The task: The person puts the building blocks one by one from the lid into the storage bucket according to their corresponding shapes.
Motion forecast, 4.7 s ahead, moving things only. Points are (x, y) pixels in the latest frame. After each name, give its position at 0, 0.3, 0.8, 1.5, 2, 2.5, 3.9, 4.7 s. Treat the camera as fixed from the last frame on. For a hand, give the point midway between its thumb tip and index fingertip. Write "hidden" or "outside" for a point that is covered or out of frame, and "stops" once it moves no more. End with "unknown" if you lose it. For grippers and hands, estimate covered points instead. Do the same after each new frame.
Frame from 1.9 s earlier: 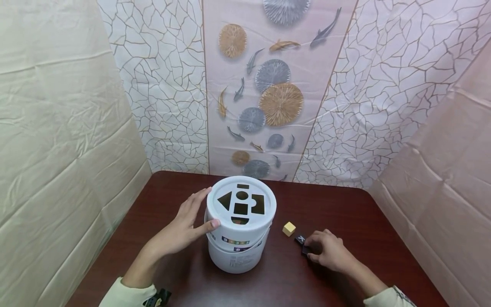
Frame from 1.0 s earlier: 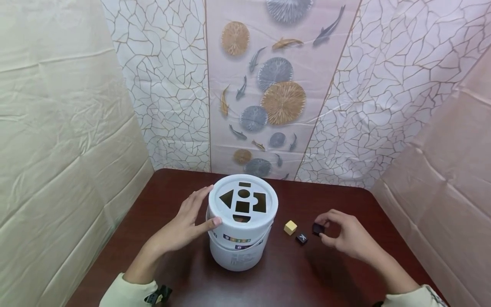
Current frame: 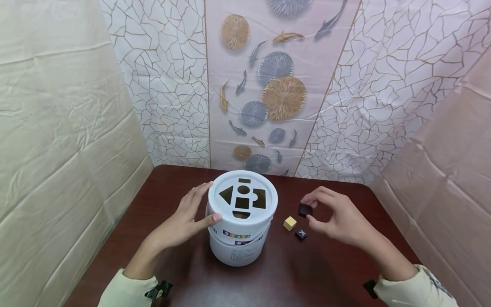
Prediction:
plain dark purple cube block: (305, 211) (299, 209) (286, 205) (266, 202) (254, 201) (246, 198) hidden hidden
right hand: (310, 211) (303, 209) (290, 205) (272, 202) (260, 200) (252, 198) (260, 198) (289, 196)

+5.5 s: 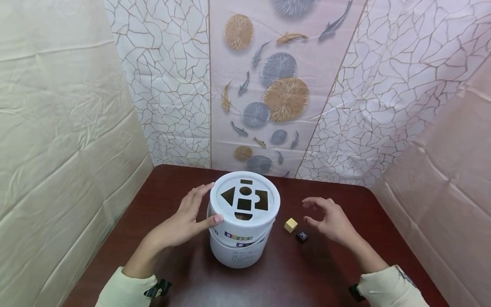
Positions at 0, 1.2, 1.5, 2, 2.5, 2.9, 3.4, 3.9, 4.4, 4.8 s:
yellow cube block: (291, 225) (290, 224) (290, 225) (300, 218) (305, 210) (303, 205) (296, 202) (268, 201) (248, 201) (244, 202)
right hand: (308, 210) (297, 226) (297, 225) (306, 217) (311, 209) (310, 204) (303, 200) (276, 198) (259, 198) (254, 199)

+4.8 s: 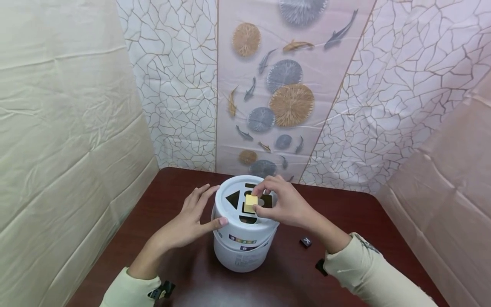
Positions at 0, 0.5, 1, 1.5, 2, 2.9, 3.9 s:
dark purple block with letter K: (305, 242) (305, 242) (305, 242) (305, 242) (305, 242) (309, 236) (306, 212)
right hand: (259, 202) (276, 201) (310, 211) (316, 228) (312, 237) (312, 237) (311, 213)

